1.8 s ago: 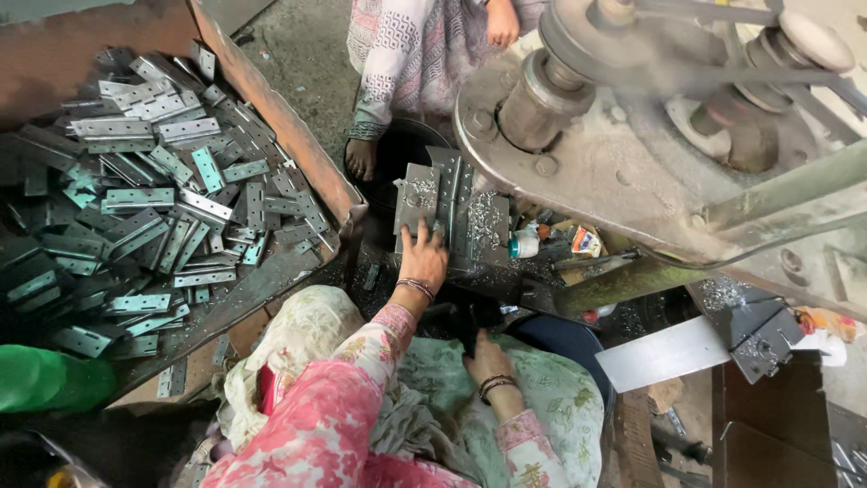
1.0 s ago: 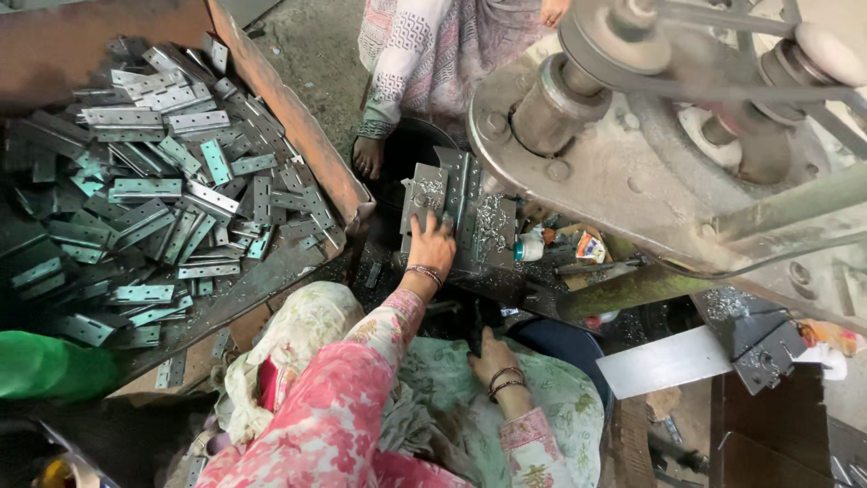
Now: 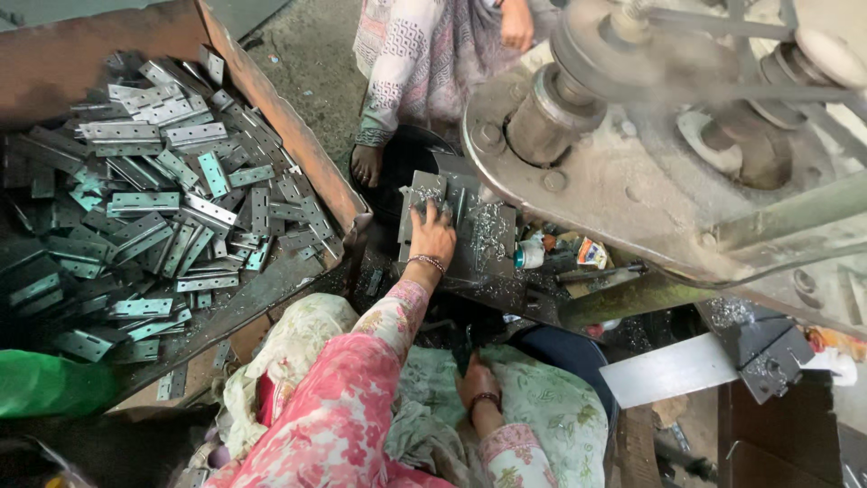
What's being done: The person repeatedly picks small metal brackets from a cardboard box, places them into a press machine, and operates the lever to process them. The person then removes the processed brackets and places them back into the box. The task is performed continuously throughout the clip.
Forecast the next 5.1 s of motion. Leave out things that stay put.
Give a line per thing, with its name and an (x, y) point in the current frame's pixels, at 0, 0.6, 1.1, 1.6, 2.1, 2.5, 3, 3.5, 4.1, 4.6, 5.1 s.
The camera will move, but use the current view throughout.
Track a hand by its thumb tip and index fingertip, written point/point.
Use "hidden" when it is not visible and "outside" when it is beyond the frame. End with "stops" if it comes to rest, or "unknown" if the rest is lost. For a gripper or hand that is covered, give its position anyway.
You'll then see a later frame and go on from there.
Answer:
press lever with dark grip: (463, 352) (462, 355) (469, 339) (470, 340) (470, 331) (469, 342) (467, 355) (466, 354) (472, 345) (472, 346) (468, 353)
steel hinge bracket: (458, 207) (459, 197) (456, 235) (461, 260) (491, 257) (455, 248) (457, 234) (457, 231) (459, 222) (458, 216) (457, 207)
left hand: (451, 234)/(447, 229) (455, 217)/(451, 211) (450, 256)/(445, 238) (440, 282)/(444, 266) (452, 249)/(454, 235) (447, 285)/(445, 262) (451, 263)/(447, 250) (454, 263)/(446, 249) (451, 252)/(447, 244) (451, 246)/(448, 235) (451, 240)/(448, 229)
right hand: (456, 367)/(480, 337) (452, 368)/(474, 350) (465, 364)/(481, 342) (461, 357)/(479, 338) (490, 264)/(501, 253) (464, 301)/(465, 270) (465, 371)/(483, 343) (460, 362)/(476, 340) (459, 371)/(478, 348) (458, 373)/(475, 349) (466, 366)/(481, 348)

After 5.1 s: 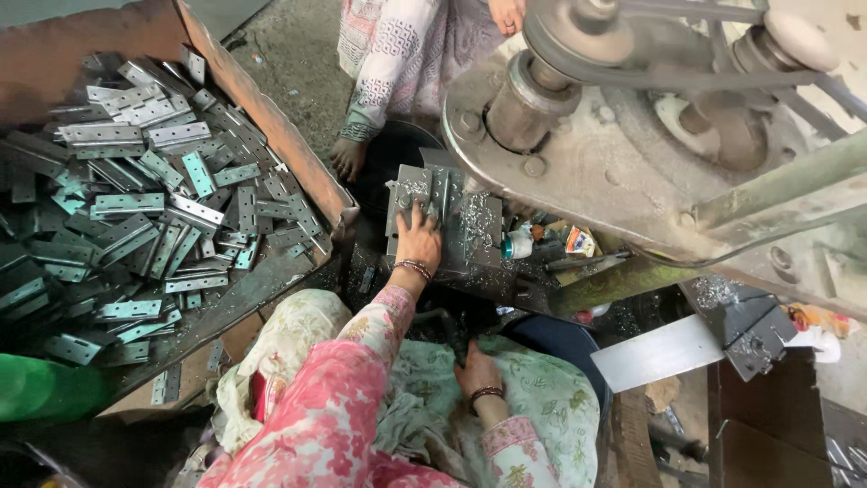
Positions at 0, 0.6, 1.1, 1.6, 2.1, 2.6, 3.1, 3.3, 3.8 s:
press lever with dark grip: (461, 344) (457, 348) (458, 348) (477, 326) (492, 321) (498, 336) (476, 338) (468, 334) (461, 334)
steel hinge bracket: hidden hidden hidden hidden hidden hidden (349, 228) (435, 233) (436, 246)
left hand: (440, 233)/(437, 222) (435, 245)/(435, 229) (441, 233)/(442, 218) (393, 217)/(391, 199) (167, 291)/(165, 270) (187, 304)/(197, 283) (335, 259)/(345, 242) (425, 267)/(445, 255) (438, 269)/(436, 252)
right hand: (459, 358)/(474, 340) (452, 359)/(470, 333) (452, 362)/(470, 339) (474, 349)/(489, 325) (495, 348)/(512, 313) (499, 359)/(516, 333) (473, 366)/(488, 343) (462, 363)/(476, 337) (457, 361)/(472, 338)

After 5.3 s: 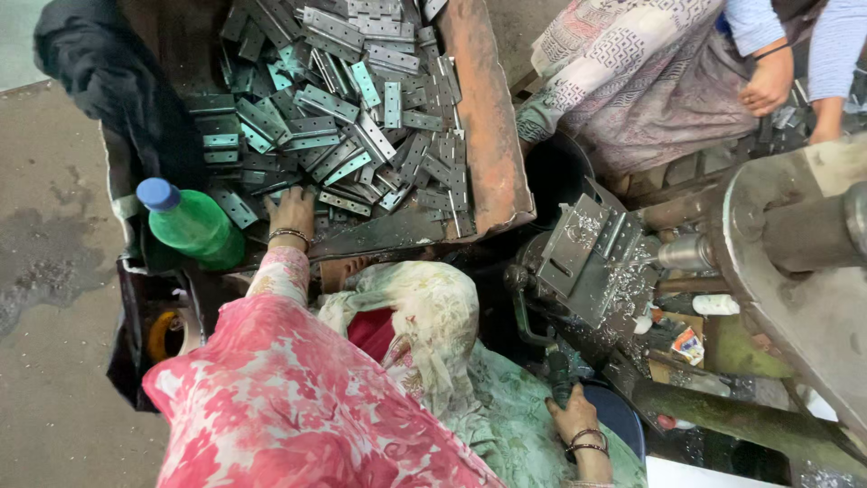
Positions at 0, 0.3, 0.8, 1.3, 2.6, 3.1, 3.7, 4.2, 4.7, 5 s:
press lever with dark grip: (558, 378) (556, 380) (547, 375) (537, 367) (538, 375) (540, 372) (541, 373) (524, 379) stops
steel hinge bracket: hidden hidden (398, 176) (570, 275) (571, 269) (577, 261) (583, 256) (584, 253) (591, 245) (592, 241)
left hand: (306, 200)/(314, 183) (311, 201)/(322, 181) (389, 205)/(410, 176) (559, 268)/(575, 247) (561, 282)/(556, 270) (562, 279)/(558, 267) (568, 282)/(564, 267) (561, 279)/(558, 266) (577, 268)/(572, 254) (576, 263)/(574, 251)
right hand: (547, 400)/(575, 381) (545, 401)/(570, 386) (529, 394)/(555, 381) (519, 388)/(541, 375) (508, 392)/(532, 378) (515, 394)/(536, 381) (516, 394)/(540, 381) (511, 386)/(537, 374) (519, 386)/(543, 378) (514, 388)/(539, 371)

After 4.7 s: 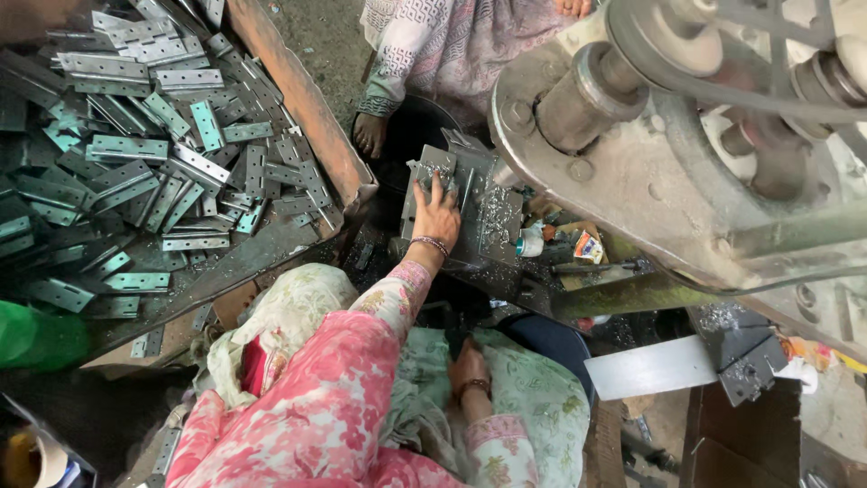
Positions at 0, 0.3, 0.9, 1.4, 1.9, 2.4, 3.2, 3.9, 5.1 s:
press lever with dark grip: (457, 340) (458, 334) (455, 339) (463, 324) (481, 301) (473, 317) (460, 340) stops
steel hinge bracket: (465, 190) (465, 186) (470, 178) (461, 241) (456, 246) (460, 237) (460, 216) (465, 197) (468, 178)
left hand: (460, 216)/(454, 205) (458, 212)/(454, 201) (461, 197)/(458, 187) (439, 269)/(440, 247) (439, 253)/(445, 237) (435, 237)/(439, 211) (449, 243)/(446, 229) (453, 225)/(447, 216) (442, 216)/(439, 206)
right hand: (456, 346)/(475, 329) (452, 350)/(471, 325) (442, 348)/(463, 334) (456, 345)/(475, 323) (468, 300)/(486, 277) (467, 265)/(478, 242) (461, 365)/(474, 349) (470, 358)/(477, 343) (465, 360)/(477, 342)

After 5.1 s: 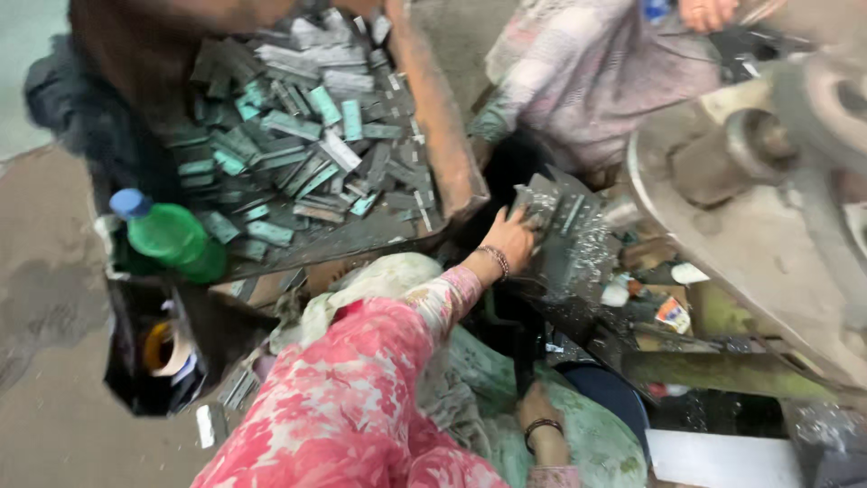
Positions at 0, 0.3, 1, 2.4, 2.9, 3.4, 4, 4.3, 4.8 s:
press lever with dark grip: (526, 374) (530, 367) (564, 370) (541, 365) (535, 364) (535, 368) (523, 372) (519, 374) (516, 373)
steel hinge bracket: hidden hidden (307, 241) (547, 267) (538, 263) (543, 260) (547, 244) (549, 241) (558, 227)
left hand: (534, 248)/(532, 238) (378, 221)/(385, 205) (296, 244)/(314, 227) (525, 296)/(543, 289) (527, 288)/(520, 274) (537, 284)/(528, 275) (540, 266)/(535, 255) (537, 264)/(533, 255) (540, 250)/(538, 243)
right hand: (517, 395)/(532, 382) (528, 402)/(550, 387) (568, 406)/(592, 393) (534, 396)/(547, 380) (520, 392)/(539, 374) (525, 395)/(536, 381) (515, 394)/(528, 379) stops

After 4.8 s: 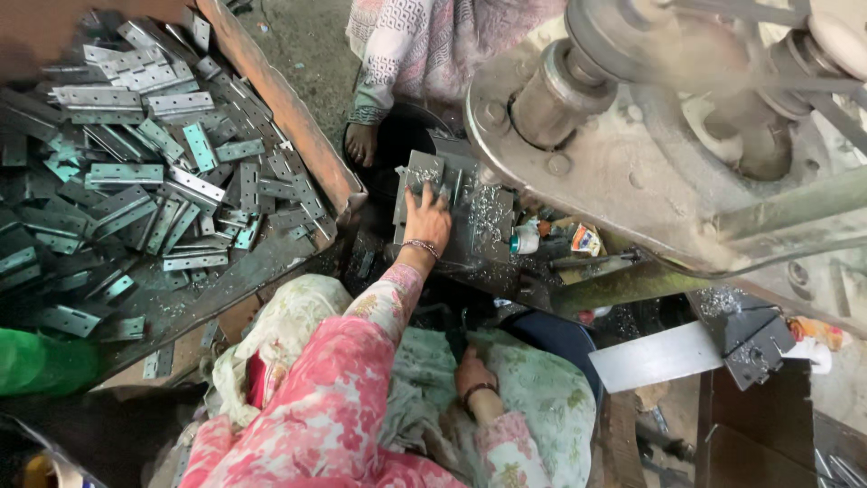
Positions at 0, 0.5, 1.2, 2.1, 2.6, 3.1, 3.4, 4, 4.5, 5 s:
press lever with dark grip: (458, 343) (458, 343) (469, 324) (465, 334) (462, 339) (461, 339) (466, 336) (472, 330) (462, 336) (460, 335)
steel hinge bracket: (455, 190) (459, 179) (449, 241) (451, 233) (453, 215) (453, 207) (452, 200) (453, 192) (455, 187) (459, 176)
left hand: (445, 218)/(443, 211) (454, 207)/(451, 199) (428, 276)/(430, 260) (447, 252)/(444, 229) (454, 247)/(443, 235) (446, 236)/(442, 229) (448, 227)/(443, 214) (451, 219)/(443, 207) (452, 218)/(446, 209) (455, 209)/(450, 196)
right hand: (467, 362)/(474, 345) (464, 362)/(477, 344) (472, 352)/(483, 327) (465, 275)/(470, 246) (466, 361)/(478, 332) (465, 360)/(476, 329) (462, 361)/(475, 332) (467, 356)/(476, 336) (462, 361)/(475, 333) (456, 355)/(472, 329)

